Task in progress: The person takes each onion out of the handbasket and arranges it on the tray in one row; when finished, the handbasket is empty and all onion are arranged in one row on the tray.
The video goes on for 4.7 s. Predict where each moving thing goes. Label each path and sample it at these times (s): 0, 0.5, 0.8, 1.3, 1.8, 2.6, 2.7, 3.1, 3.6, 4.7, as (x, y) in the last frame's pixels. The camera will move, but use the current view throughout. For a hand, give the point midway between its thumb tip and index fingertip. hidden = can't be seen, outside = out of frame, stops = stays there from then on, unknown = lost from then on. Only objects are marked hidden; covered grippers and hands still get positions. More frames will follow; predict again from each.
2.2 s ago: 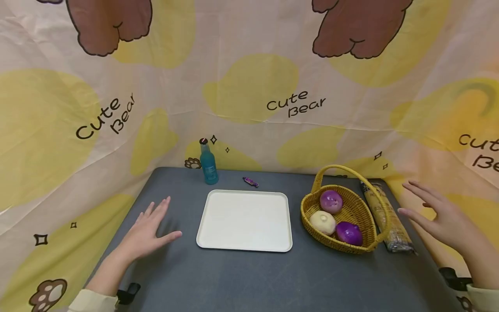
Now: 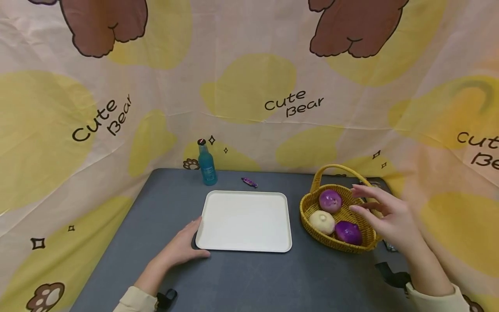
white onion: (322, 223) (322, 223) (322, 223) (322, 223) (322, 223) (321, 221) (321, 220) (319, 220) (319, 220) (317, 203)
right hand: (352, 201) (339, 207) (333, 210) (325, 215) (323, 217) (319, 220) (319, 220) (316, 219) (316, 220) (316, 203)

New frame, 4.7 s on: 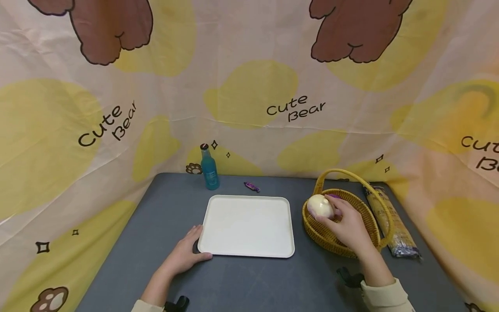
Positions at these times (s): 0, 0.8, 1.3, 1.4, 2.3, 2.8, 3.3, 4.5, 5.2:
white onion: (320, 207) (297, 204) (281, 206) (278, 206) (256, 212) (240, 209) (229, 210) (220, 216) (219, 217)
right hand: (318, 207) (295, 204) (278, 206) (275, 207) (252, 211) (236, 209) (225, 209) (215, 215) (216, 215)

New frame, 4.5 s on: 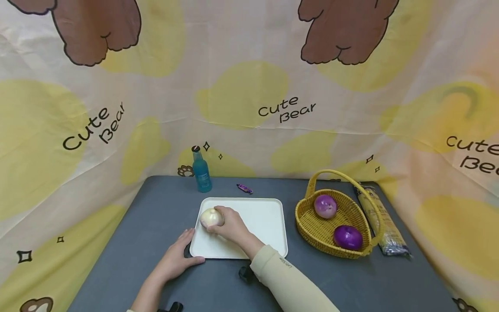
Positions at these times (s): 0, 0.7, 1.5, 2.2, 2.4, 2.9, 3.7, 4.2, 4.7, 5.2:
dark purple onion: (348, 238) (348, 238) (348, 238) (348, 238) (348, 238) (348, 238) (348, 238) (348, 238) (341, 236) (335, 234)
right hand: (208, 218) (208, 218) (212, 209) (227, 204) (234, 203) (250, 206) (288, 207) (312, 210) (328, 212) (333, 221)

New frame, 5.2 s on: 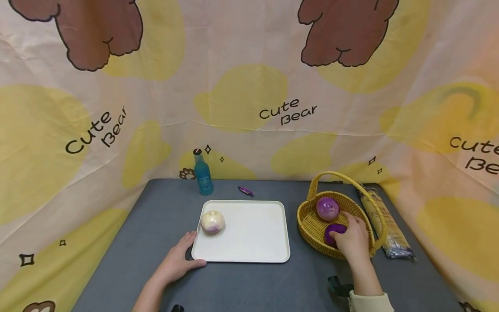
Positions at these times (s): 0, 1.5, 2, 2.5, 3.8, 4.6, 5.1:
dark purple onion: (338, 236) (335, 220) (319, 215) (306, 210) (267, 208) (247, 217) (243, 221)
right hand: (335, 223) (331, 215) (318, 209) (306, 206) (265, 205) (243, 212) (240, 216)

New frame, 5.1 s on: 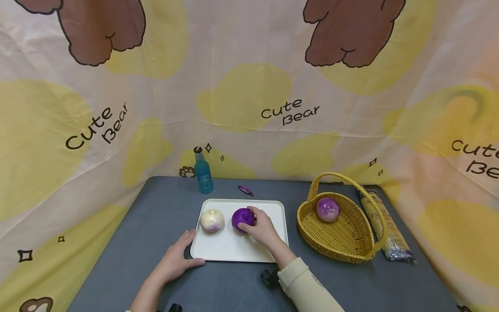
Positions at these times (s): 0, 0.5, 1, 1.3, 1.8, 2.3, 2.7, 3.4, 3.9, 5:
right hand: (240, 216) (239, 215) (240, 213) (242, 209) (251, 202) (266, 203) (286, 200) (312, 200) (322, 200) (324, 206)

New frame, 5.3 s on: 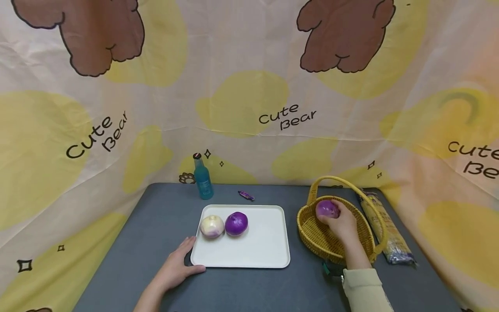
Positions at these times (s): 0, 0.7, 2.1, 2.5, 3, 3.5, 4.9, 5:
light purple onion: (327, 211) (327, 207) (293, 206) (283, 209) (274, 215) (268, 221) (263, 227) (263, 226)
right hand: (325, 208) (324, 203) (290, 204) (278, 208) (269, 212) (263, 219) stops

